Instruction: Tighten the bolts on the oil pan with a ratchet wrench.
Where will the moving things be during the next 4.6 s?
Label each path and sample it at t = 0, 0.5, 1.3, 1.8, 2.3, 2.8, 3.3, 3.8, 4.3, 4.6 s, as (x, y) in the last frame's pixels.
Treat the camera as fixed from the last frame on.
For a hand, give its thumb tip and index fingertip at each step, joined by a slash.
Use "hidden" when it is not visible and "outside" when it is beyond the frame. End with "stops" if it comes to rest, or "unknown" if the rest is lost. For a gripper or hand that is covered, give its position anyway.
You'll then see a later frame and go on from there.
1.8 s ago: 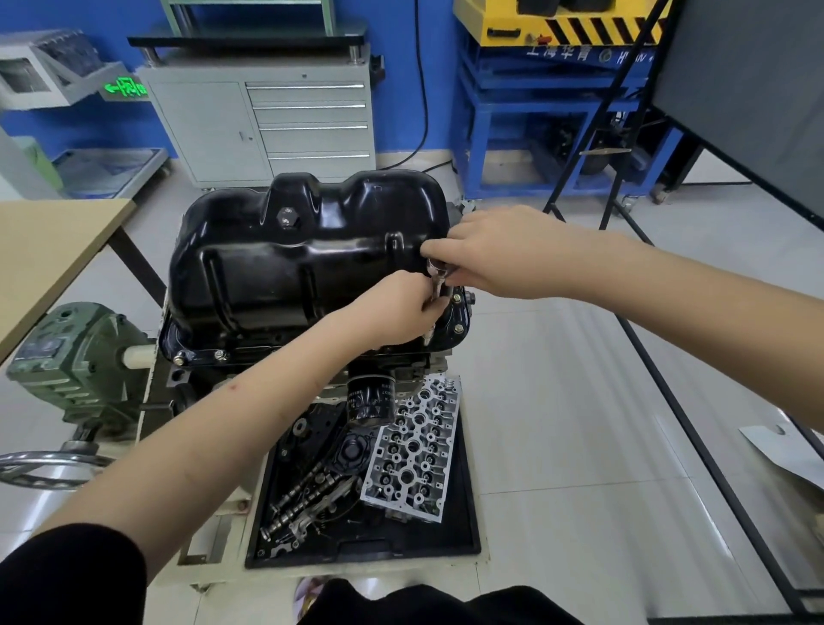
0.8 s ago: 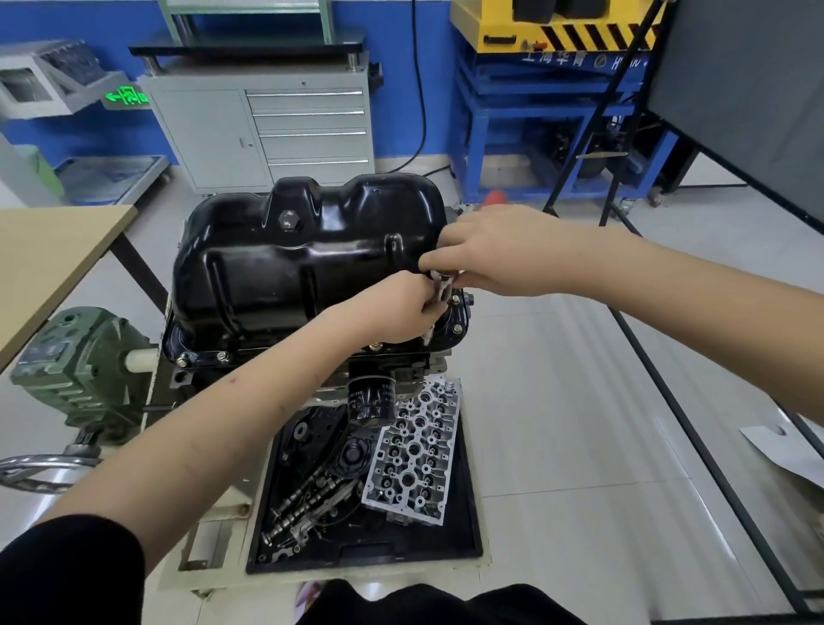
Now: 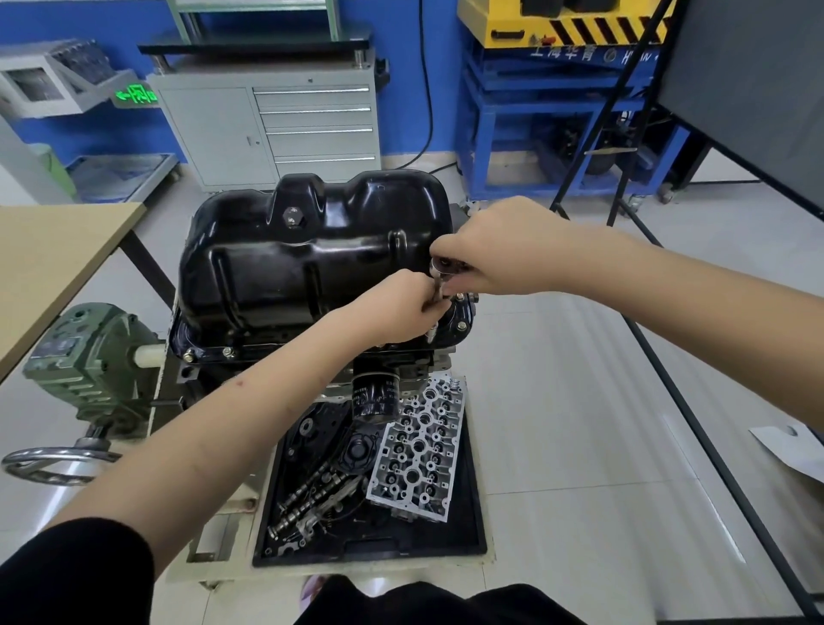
right hand: (433, 279)/(437, 250) (437, 276)/(436, 252) (429, 281)/(458, 255) (437, 280)/(440, 255) (435, 282)/(426, 257) (438, 279)/(445, 252) (436, 268)/(433, 243) (437, 271)/(424, 246) (420, 270)/(462, 264) (428, 279)/(450, 262)

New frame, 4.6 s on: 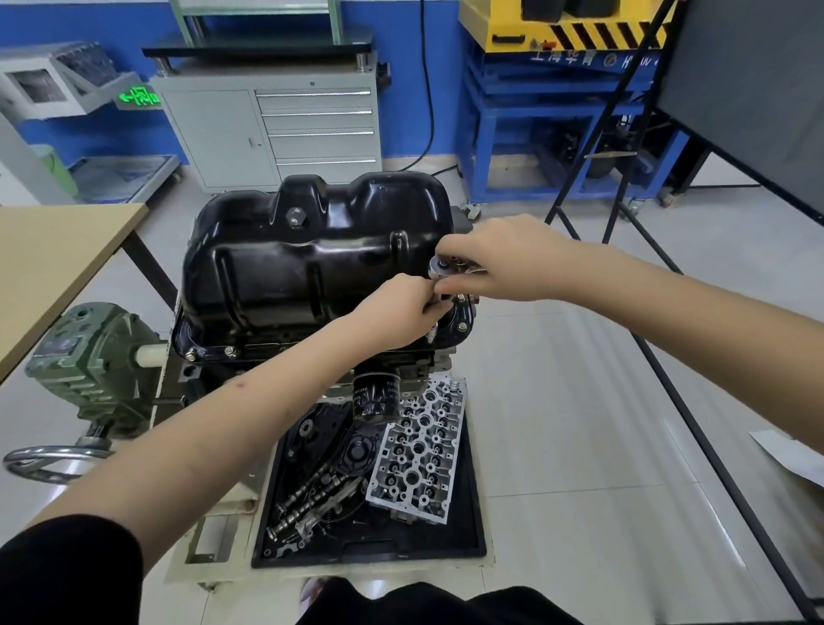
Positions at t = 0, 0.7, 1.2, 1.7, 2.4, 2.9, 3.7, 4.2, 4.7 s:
red-handled ratchet wrench: (447, 267) (443, 348) (518, 277) (524, 294) (502, 266) (551, 317) (508, 269) (515, 300) (508, 265)
left hand: (447, 295)/(427, 315) (417, 310)/(425, 320) (485, 266)/(458, 291) (494, 279)/(464, 301) (488, 279)/(472, 294) (488, 284)/(470, 295) (488, 289)/(466, 304) (476, 293)/(462, 313) (483, 288)/(467, 310)
right hand: (430, 279)/(452, 263) (418, 269)/(426, 275) (465, 229)/(479, 239) (477, 251)/(485, 264) (479, 281)/(465, 260) (470, 268)/(484, 272) (490, 283)/(486, 266) (515, 313)/(468, 267) (499, 262)/(494, 226)

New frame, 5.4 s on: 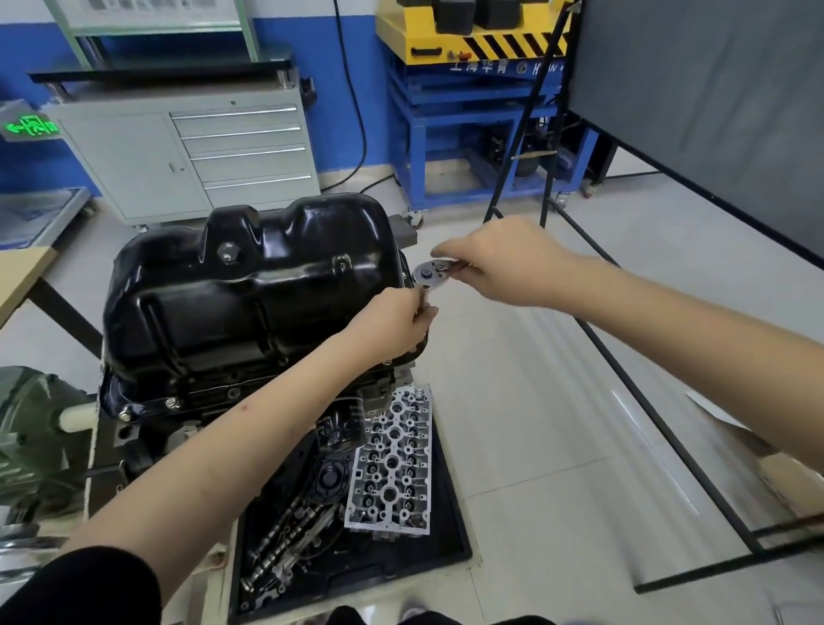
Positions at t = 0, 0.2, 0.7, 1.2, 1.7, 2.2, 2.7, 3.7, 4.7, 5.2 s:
red-handled ratchet wrench: (444, 268) (454, 289) (451, 275) (472, 316) (450, 263) (434, 324) (464, 268) (486, 277) (375, 287) (339, 300)
left hand: (434, 304)/(417, 326) (431, 305)/(418, 323) (432, 311)/(417, 328) (440, 304)/(431, 314) (426, 302)/(416, 324) (407, 315)/(409, 324) (428, 306)/(414, 329) (413, 351)/(409, 344) (337, 345)/(336, 341) (326, 348)/(325, 359)
right hand: (448, 256)/(434, 243) (444, 290)/(432, 267) (465, 265)/(435, 262) (436, 323)/(448, 337) (464, 264)/(463, 272) (401, 351)/(408, 343) (479, 285)/(457, 291) (465, 300)/(453, 308) (347, 306)/(340, 333) (312, 317)/(311, 341)

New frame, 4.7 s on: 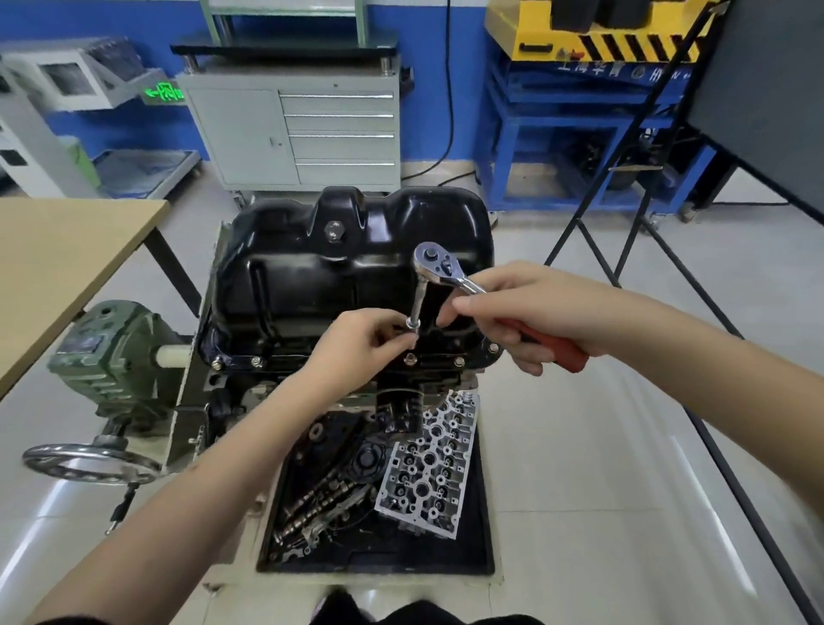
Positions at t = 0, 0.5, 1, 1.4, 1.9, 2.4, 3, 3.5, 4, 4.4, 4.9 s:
red-handled ratchet wrench: (471, 287) (431, 295) (454, 289) (431, 270) (425, 278) (419, 288) (419, 286) (426, 279) (464, 325) (469, 315) (463, 322)
left hand: (417, 337)/(416, 334) (405, 339)/(402, 348) (422, 328)/(415, 334) (419, 313)/(406, 329) (424, 309)/(399, 331) (423, 312)/(405, 334) (422, 316)/(404, 338) (424, 306)/(403, 331) (423, 307)/(405, 329) (425, 308)/(407, 334) (425, 310)/(410, 338)
right hand: (447, 304)/(436, 329) (409, 308)/(402, 332) (434, 299)/(443, 312) (444, 261)/(428, 266) (432, 276)/(407, 279) (425, 274)/(398, 277) (407, 300)/(418, 277) (405, 294)/(432, 275) (404, 299)/(446, 282) (404, 297)/(441, 268) (403, 292)/(438, 268)

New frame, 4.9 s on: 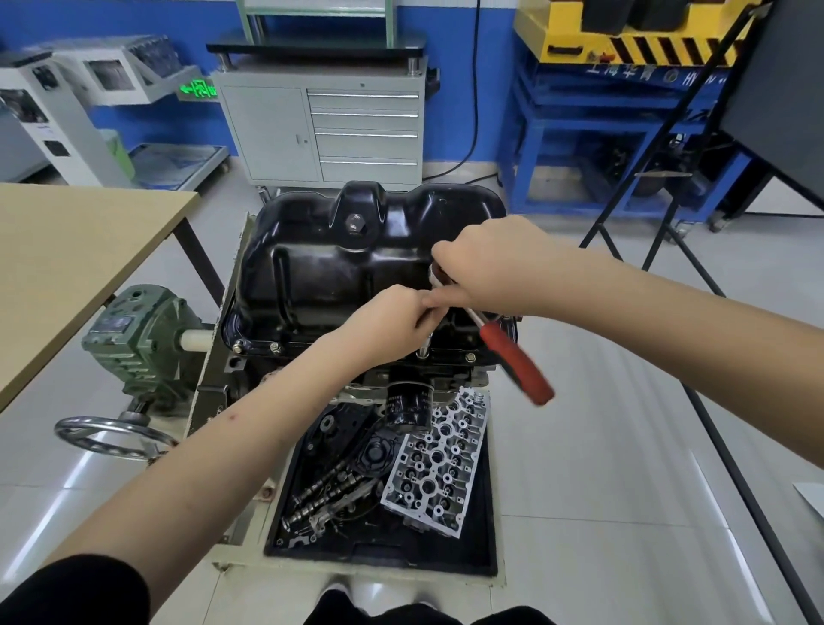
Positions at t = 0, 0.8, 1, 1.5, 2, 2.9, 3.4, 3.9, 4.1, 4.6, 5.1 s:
red-handled ratchet wrench: (475, 317) (482, 316) (435, 283) (437, 286) (439, 288) (437, 286) (448, 282) (467, 327) (442, 284) (450, 289) (450, 285)
right hand: (418, 284)/(453, 262) (423, 287)/(468, 273) (431, 283)/(423, 263) (439, 281)/(411, 261) (430, 284)/(406, 264) (433, 291)/(416, 269) (430, 300)/(446, 277) (424, 301)/(450, 277) (444, 275)/(411, 265) (448, 283)/(419, 275) (441, 297)/(444, 272)

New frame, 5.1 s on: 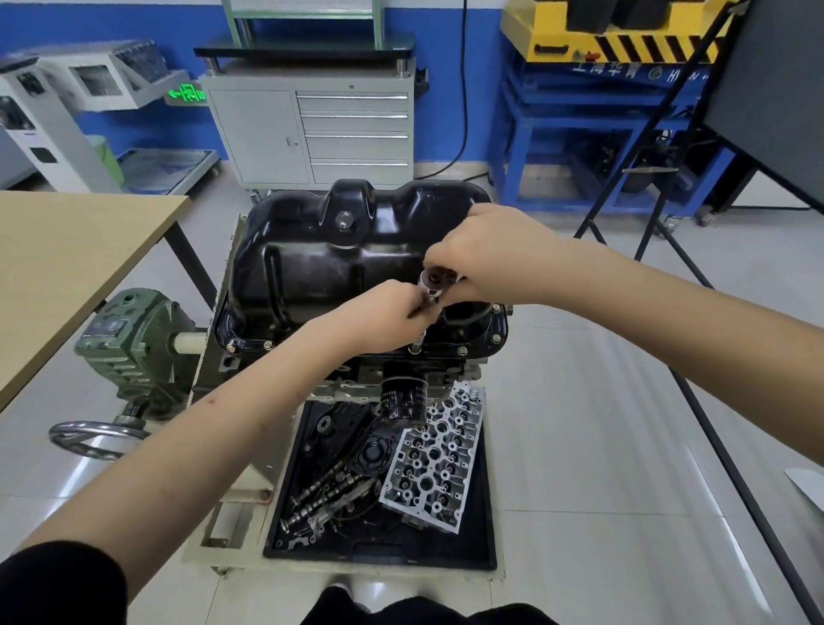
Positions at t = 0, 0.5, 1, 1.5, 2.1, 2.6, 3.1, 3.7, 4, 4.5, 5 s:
red-handled ratchet wrench: (439, 278) (444, 276) (473, 312) (436, 277) (432, 278) (439, 280) (425, 279) (466, 313) (423, 272) (428, 272) (430, 277)
left hand: (437, 301)/(413, 325) (436, 298)/(415, 319) (434, 294)/(411, 315) (432, 295)/(406, 317) (432, 295)/(413, 320) (435, 300)/(414, 322) (430, 295)/(405, 319) (417, 290)/(404, 307) (426, 295)/(411, 317) (432, 299)/(405, 321) (432, 337)/(409, 349)
right hand: (430, 289)/(433, 265) (422, 291)/(460, 275) (413, 287)/(462, 275) (417, 286)/(454, 277) (436, 270)/(414, 258) (432, 284)/(431, 269) (418, 286)/(434, 274) (406, 284)/(443, 273) (412, 285)/(439, 268) (417, 285)/(442, 267) (408, 285)/(445, 274)

